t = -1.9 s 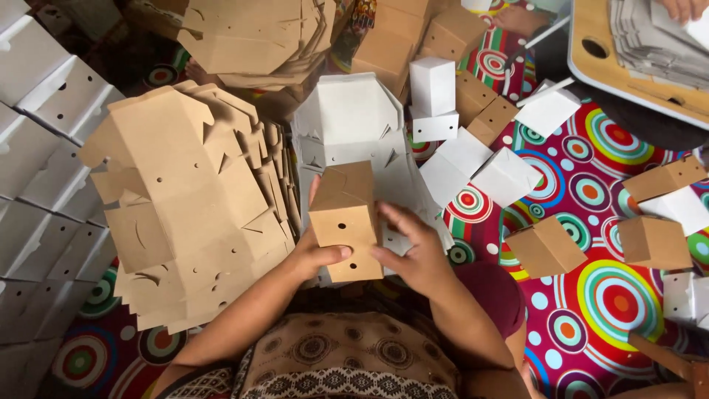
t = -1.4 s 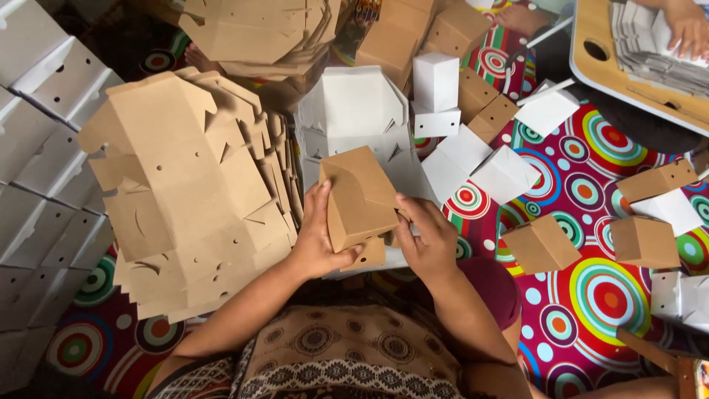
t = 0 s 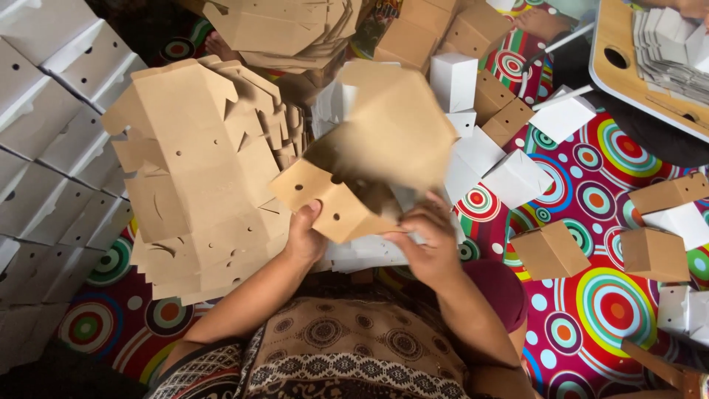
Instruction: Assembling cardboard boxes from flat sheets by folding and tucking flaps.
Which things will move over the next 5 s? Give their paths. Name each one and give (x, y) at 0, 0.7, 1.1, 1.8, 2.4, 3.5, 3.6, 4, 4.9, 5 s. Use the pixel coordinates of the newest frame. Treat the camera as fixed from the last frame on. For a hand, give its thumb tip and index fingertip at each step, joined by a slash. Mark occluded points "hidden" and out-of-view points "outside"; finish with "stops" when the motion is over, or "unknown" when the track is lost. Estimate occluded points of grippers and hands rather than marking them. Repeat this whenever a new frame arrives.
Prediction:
brown cardboard box: (366, 161) (362, 146) (354, 149) (311, 148) (176, 182) stops
brown cardboard box: (549, 252) (549, 252) (549, 252) (549, 252) (549, 252) (386, 221) (384, 217) (376, 210) (388, 223) (391, 227)
left hand: (313, 203)/(326, 186) (348, 201)/(346, 171) (351, 177)/(346, 180) (250, 95)/(243, 97) (235, 222)/(237, 174) (377, 233)/(371, 162) (372, 234)/(363, 159) (343, 205)/(342, 159) (351, 233)/(355, 164) (334, 221)/(355, 190)
right hand: (383, 232)/(401, 231) (380, 212)/(379, 210) (397, 200)/(392, 202) (283, 267)/(285, 262) (420, 170)/(425, 153) (423, 233)/(437, 173) (413, 235)/(426, 176) (440, 193)/(446, 182) (477, 190)/(467, 194) (486, 182)/(485, 180)

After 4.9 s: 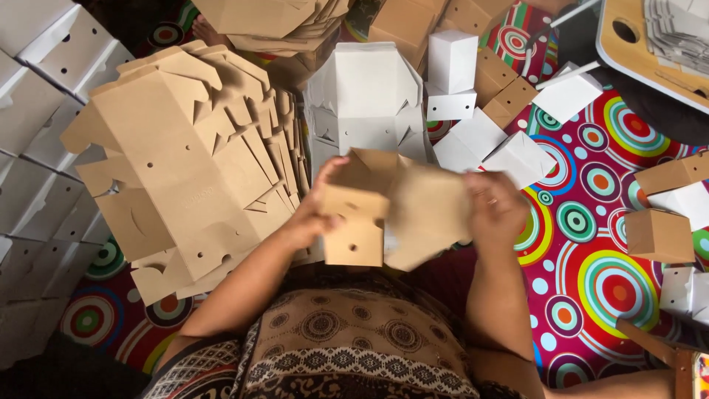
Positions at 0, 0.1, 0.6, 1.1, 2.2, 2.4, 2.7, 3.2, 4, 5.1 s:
brown cardboard box: (385, 211) (389, 214) (375, 160) (373, 181) (347, 130) (349, 135) (352, 139) (369, 141) (192, 142) (165, 164)
white cardboard box: (521, 161) (521, 161) (521, 161) (521, 161) (521, 161) (521, 161) (521, 161) (521, 161) (521, 161) (527, 119)
left hand: (342, 225)/(346, 152) (324, 213)/(348, 179) (295, 173)/(325, 167) (320, 195)/(333, 150) (341, 173)/(335, 175) (356, 184)/(352, 170) (373, 186)/(364, 185) (349, 145)/(351, 145) (178, 169)/(169, 134) (371, 205)/(356, 138)
right hand: (475, 177)/(464, 182) (485, 169)/(483, 167) (416, 205)/(417, 210) (386, 241)/(403, 246) (394, 192)/(395, 196) (402, 189)/(402, 194) (388, 192)/(391, 193) (479, 191)/(486, 198) (322, 190)/(317, 177) (498, 156)/(552, 142)

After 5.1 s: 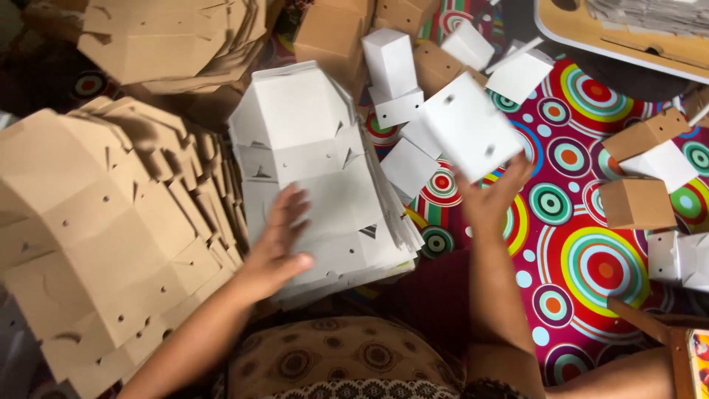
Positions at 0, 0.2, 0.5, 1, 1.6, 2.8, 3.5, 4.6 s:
white cardboard box: (471, 127) (351, 230) (310, 231) (313, 237) (321, 209) (279, 186) (300, 167) (304, 151)
left hand: (314, 258)/(293, 182) (324, 261)/(302, 183) (312, 266)/(267, 185) (319, 277)/(289, 219) (248, 231)/(280, 214) (318, 264)/(240, 237) (285, 220)/(290, 218) (233, 154)/(226, 149)
right hand: (451, 166)/(501, 145) (371, 231)/(405, 218) (343, 277)/(339, 228) (355, 244)/(342, 235) (342, 260)/(345, 248) (335, 258)/(339, 224) (333, 215)/(327, 218) (301, 288)/(291, 275)

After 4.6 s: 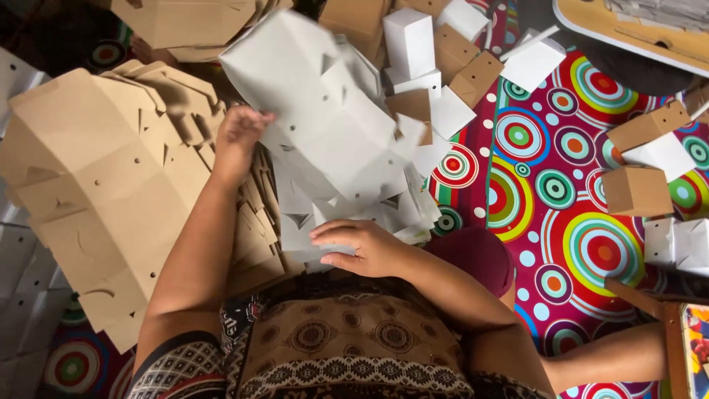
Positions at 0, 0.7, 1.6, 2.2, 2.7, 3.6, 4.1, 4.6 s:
white cardboard box: (327, 122) (338, 127) (345, 152) stops
brown cardboard box: (411, 113) (411, 113) (416, 112) (466, 80) (358, 176) (339, 187) (320, 157) (335, 133)
left hand: (258, 121)/(253, 116) (279, 137)/(261, 94) (352, 260)/(354, 212) (350, 184)/(284, 104) (293, 192)/(259, 127) (262, 170)/(261, 154) (243, 163)/(256, 161) (245, 170)/(251, 170)
right hand: (325, 249)/(316, 236) (425, 133)/(437, 132) (416, 134)/(417, 129) (517, 135)/(506, 145) (458, 136)/(475, 117) (395, 146)/(400, 136) (357, 182)/(355, 181) (331, 208)/(330, 215)

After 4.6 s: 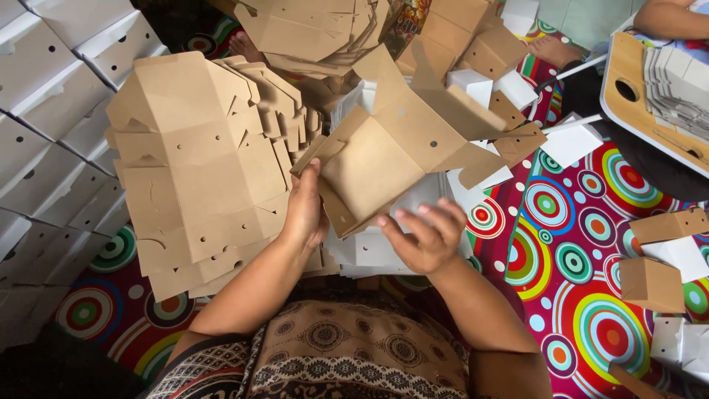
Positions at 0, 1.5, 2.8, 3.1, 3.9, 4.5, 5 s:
brown cardboard box: (399, 150) (266, 163) (255, 167) (237, 171) (198, 175) stops
white cardboard box: hidden (467, 183) (467, 183) (467, 183) (467, 183) (480, 160) (405, 226)
left hand: (311, 162)/(311, 165) (200, 167)/(180, 147) (177, 224)/(166, 212) (190, 243)/(156, 218) (276, 220)/(258, 182) (306, 206)/(298, 172) (385, 264)/(356, 155)
right hand: (385, 213)/(384, 218) (318, 224)/(312, 226) (275, 229)/(275, 229) (285, 239)/(281, 235) (489, 169)/(496, 174) (477, 180)/(497, 179) (440, 215)/(422, 208)

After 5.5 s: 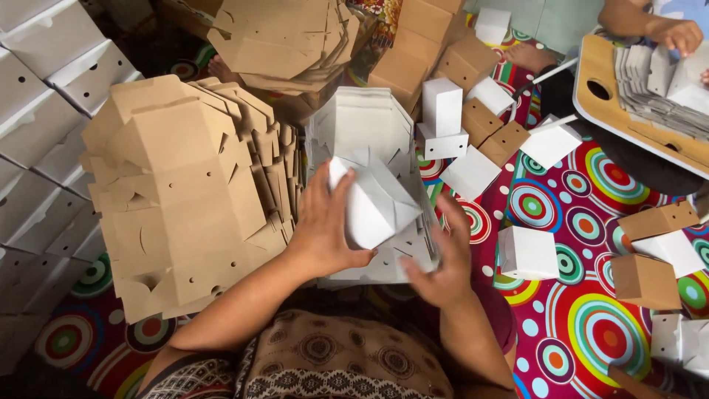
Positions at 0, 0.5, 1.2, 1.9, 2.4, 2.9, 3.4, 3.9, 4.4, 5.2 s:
white cardboard box: (374, 202) (370, 226) (380, 222) (370, 203) (363, 182) (365, 178) (372, 186) (391, 182) (377, 158) (366, 170)
white cardboard box: (527, 253) (527, 253) (527, 253) (527, 253) (527, 253) (527, 253) (527, 253) (527, 253) (527, 253) (536, 238)
left hand: (373, 252)/(355, 168) (335, 231)/(306, 141) (320, 227)/(334, 166) (318, 218)/(342, 192) (375, 254)/(327, 210) (362, 229)/(369, 204) (355, 216)/(354, 217) (364, 207)/(359, 206) (304, 134)/(307, 138) (339, 267)/(352, 230)
right hand: (399, 249)/(418, 220) (418, 241)/(416, 232) (468, 215)/(473, 204) (384, 262)/(392, 237) (397, 257)/(409, 214) (369, 219)/(367, 224) (393, 221)/(395, 213) (396, 225)/(389, 222) (360, 251)/(353, 247) (515, 247)/(564, 244)

